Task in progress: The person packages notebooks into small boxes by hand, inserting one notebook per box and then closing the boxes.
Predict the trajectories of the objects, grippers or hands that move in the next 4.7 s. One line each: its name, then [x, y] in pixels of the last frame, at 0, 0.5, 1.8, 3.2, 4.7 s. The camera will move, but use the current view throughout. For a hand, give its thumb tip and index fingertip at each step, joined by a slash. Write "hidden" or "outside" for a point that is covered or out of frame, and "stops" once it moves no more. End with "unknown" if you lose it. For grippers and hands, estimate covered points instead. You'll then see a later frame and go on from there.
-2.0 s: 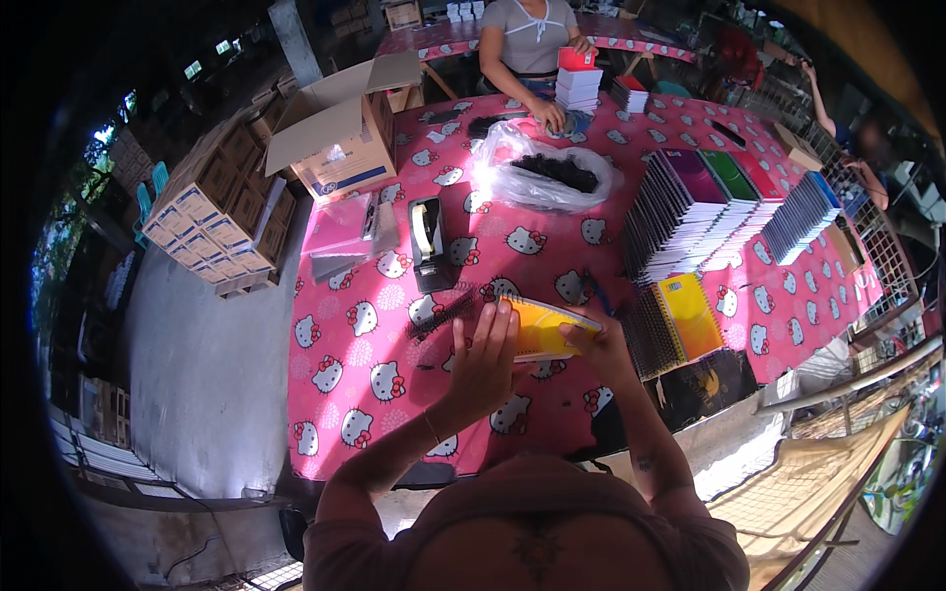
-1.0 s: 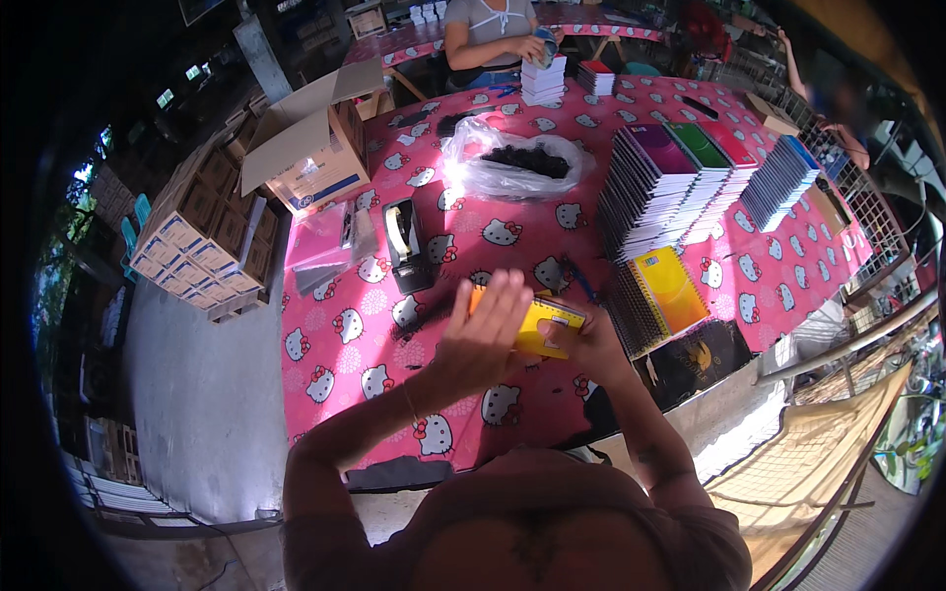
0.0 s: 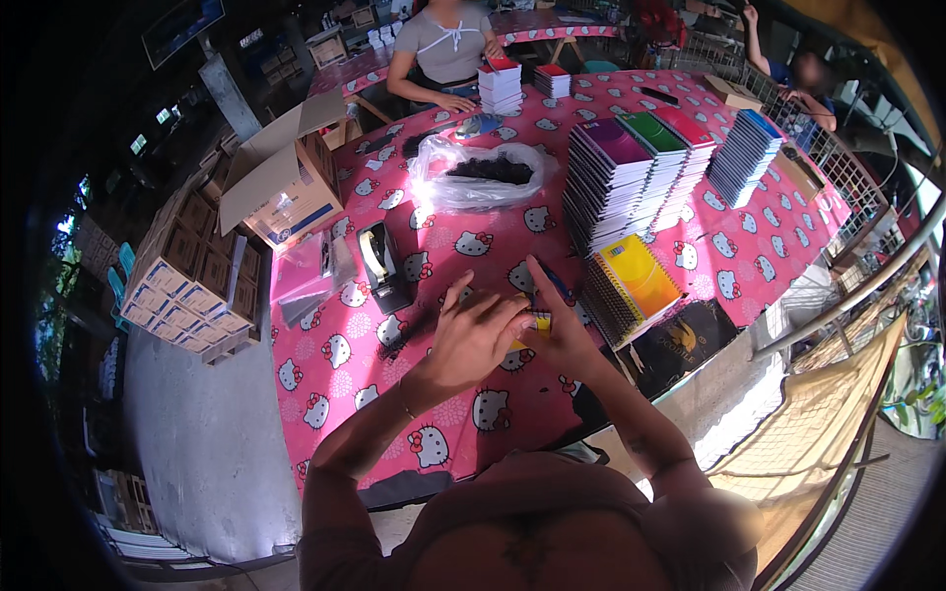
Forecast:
yellow notebook: [500, 325] [540, 328] [637, 278] stops
black spiral coil: [503, 307] [551, 314] [618, 284] stops
black spiral coil: hidden hidden hidden [425, 334] [449, 311]
left hand: [524, 321]/[523, 298] [573, 334]/[579, 315] [503, 352]/[503, 336] [452, 335]/[452, 322] [489, 330]/[448, 285]
right hand: [519, 334]/[534, 260] [608, 327]/[602, 320] [639, 327]/[644, 293] [516, 322]/[511, 311] [506, 326]/[502, 307]

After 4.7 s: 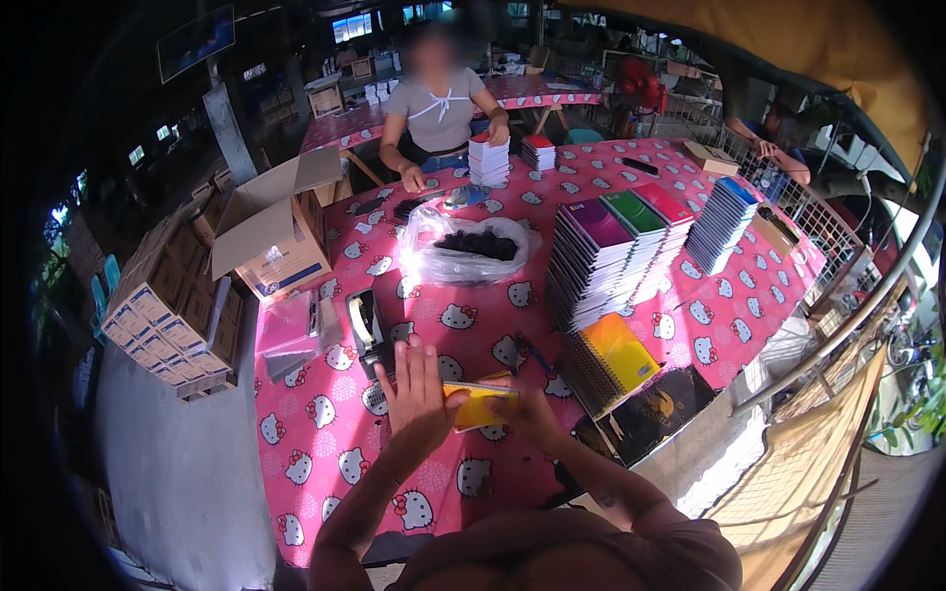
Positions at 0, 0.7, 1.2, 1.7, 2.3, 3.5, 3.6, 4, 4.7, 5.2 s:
yellow notebook: [476, 405] [476, 406] [476, 396] [482, 395] [523, 409] [620, 348] stops
black spiral coil: [436, 384] [467, 388] [476, 383] [485, 381] [529, 395] [598, 362] stops
left hand: [475, 404]/[436, 360] [488, 396]/[449, 347] [507, 410]/[484, 353] [520, 410]/[512, 370] [559, 413]/[564, 395] [501, 422]/[495, 400] [503, 429]/[500, 405] [468, 389]/[467, 369] [424, 407]/[423, 395] [432, 403]/[429, 389]
right hand: [491, 400]/[487, 382] [491, 405]/[488, 384] [498, 399]/[508, 343] [510, 401]/[524, 334] [584, 404]/[581, 399] [620, 370]/[622, 345] [574, 403]/[570, 377] [504, 397]/[503, 377] [492, 398]/[485, 386] [491, 398]/[483, 386]

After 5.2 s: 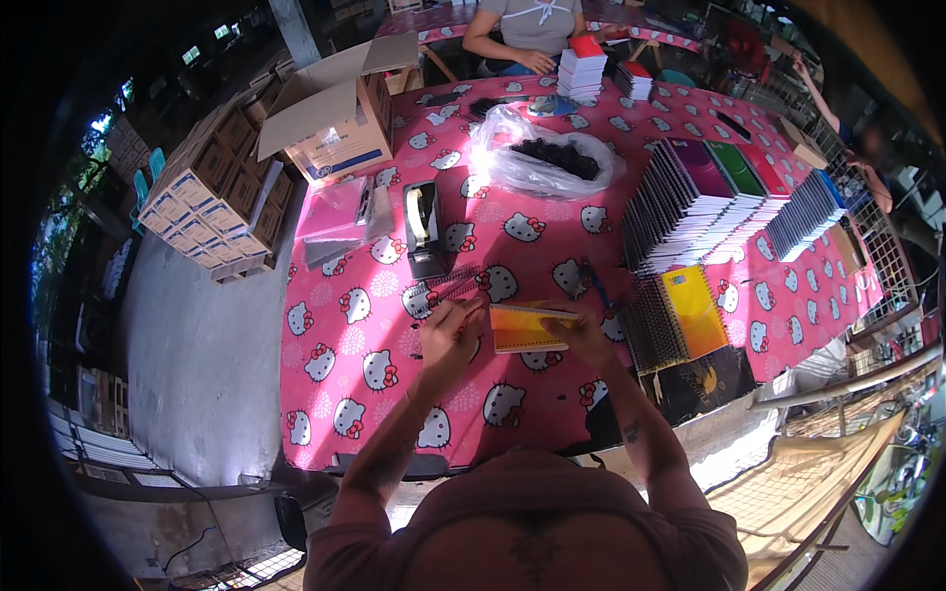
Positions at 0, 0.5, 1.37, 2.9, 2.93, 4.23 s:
yellow notebook: [534, 328] [536, 330] [537, 341] [666, 319] [671, 322] [695, 311]
yellow notebook: hidden hidden hidden [585, 339] [585, 339] [536, 324]
black spiral coil: [451, 310] [463, 301] [506, 311] [675, 309] [679, 312] [673, 317]
left hand: [480, 318]/[481, 302] [500, 318]/[499, 295] [542, 332]/[521, 264] [688, 330]/[700, 310] [690, 330]/[703, 311] [536, 345]/[545, 329]
right hand: [542, 324]/[537, 309] [548, 325]/[543, 311] [554, 338]/[550, 314] [705, 336]/[706, 303] [709, 334]/[708, 308] [704, 384]/[719, 350]

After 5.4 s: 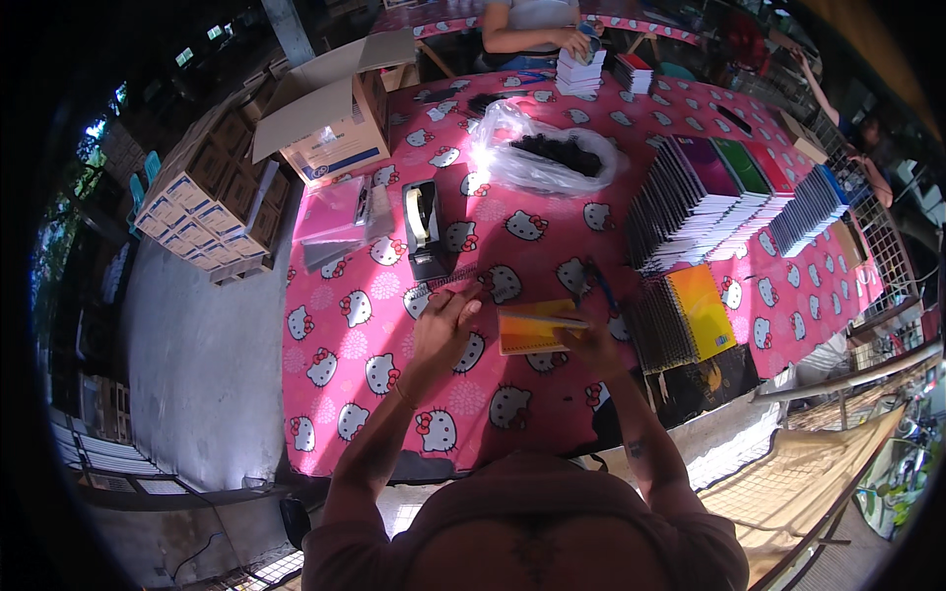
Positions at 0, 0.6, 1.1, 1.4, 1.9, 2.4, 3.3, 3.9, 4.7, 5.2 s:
yellow notebook: [542, 329] [543, 331] [551, 342] [558, 346] [555, 355] [562, 342] stops
black spiral coil: [455, 293] [464, 309] [485, 315] [503, 313] [512, 325] [511, 316] [495, 325] [491, 324] [490, 318] [496, 317]
left hand: [472, 310]/[471, 292] [491, 324]/[493, 308] [522, 333]/[509, 294] [530, 346]/[520, 315] [551, 357]/[520, 299] [530, 346]/[519, 302] [506, 332]/[512, 312] [506, 321]/[500, 324] [501, 313]/[499, 317] [502, 304]/[490, 317]
right hand: [556, 332]/[554, 315] [554, 331]/[553, 315] [569, 341]/[570, 320] [578, 345]/[580, 325] [573, 354]/[573, 330] [576, 349]/[575, 326] [570, 348]/[567, 328] [572, 351]/[568, 329] stops

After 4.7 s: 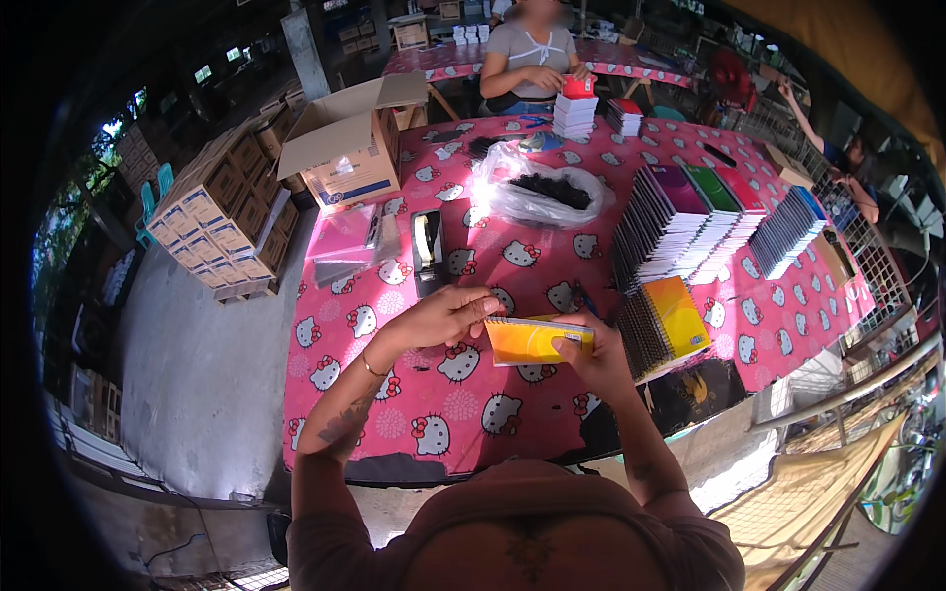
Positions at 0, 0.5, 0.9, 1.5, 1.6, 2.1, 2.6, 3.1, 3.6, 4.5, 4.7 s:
yellow notebook: [538, 341] [543, 341] [545, 335] [541, 347] [536, 355] [531, 341] [541, 342] [572, 336] [638, 334] [655, 316] [657, 319]
black spiral coil: [485, 316] [490, 316] [509, 305] [537, 324] [538, 336] [533, 326] [550, 333] [582, 336] [645, 331] [660, 311] [659, 309]
left hand: [495, 311]/[493, 318] [496, 304]/[486, 318] [525, 343]/[505, 289] [544, 371]/[533, 308] [546, 388]/[537, 328] [567, 399]/[564, 335] [567, 347]/[569, 327] [603, 359]/[605, 343] [657, 347]/[670, 331] [678, 329]/[696, 313] [675, 330]/[700, 314]
right hand: [556, 343]/[554, 324] [560, 342]/[559, 326] [558, 339]/[559, 322] [549, 354]/[554, 327] [546, 358]/[553, 330] [549, 350]/[550, 318] [557, 357]/[578, 302] [630, 355]/[623, 336] [680, 349]/[677, 342] [702, 330]/[695, 317] [704, 332]/[703, 322]

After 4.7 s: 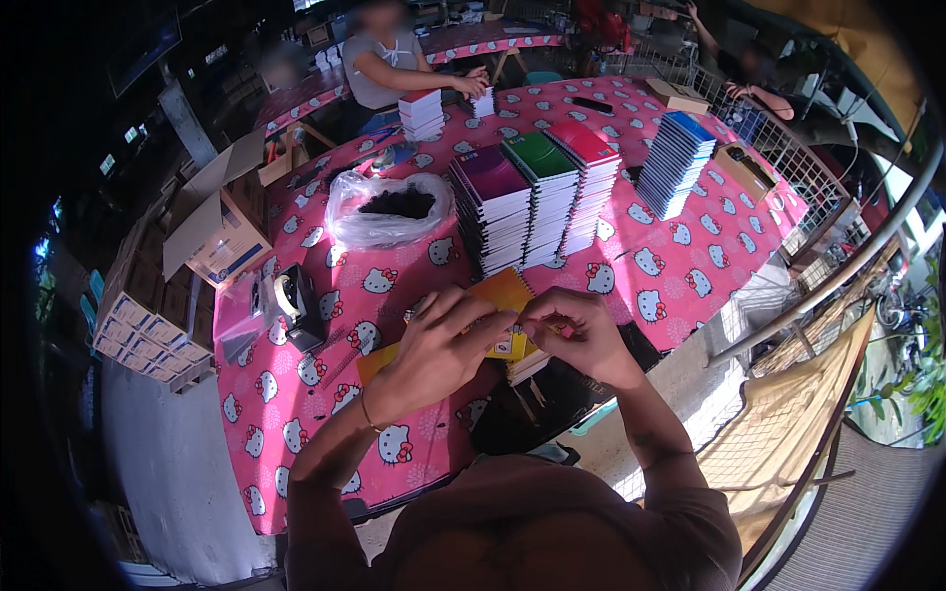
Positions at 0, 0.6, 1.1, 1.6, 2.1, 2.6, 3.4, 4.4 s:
yellow notebook: [470, 332] [474, 262] [516, 304] stops
black spiral coil: [473, 319] [461, 290] [531, 303] [539, 301] stops
left hand: [490, 341]/[510, 318] [480, 307]/[491, 292] [503, 255]/[498, 229] [481, 290]/[483, 269] [402, 394]/[397, 378] [380, 373]/[385, 357] [346, 360]/[347, 337] [345, 366]/[342, 354]
right hand: [532, 331]/[527, 321] [537, 351]/[541, 287] [512, 336]/[545, 263] [515, 354]/[520, 312] [461, 377]/[453, 344] [407, 365]/[408, 344] [405, 367]/[402, 355] [404, 363]/[399, 355]

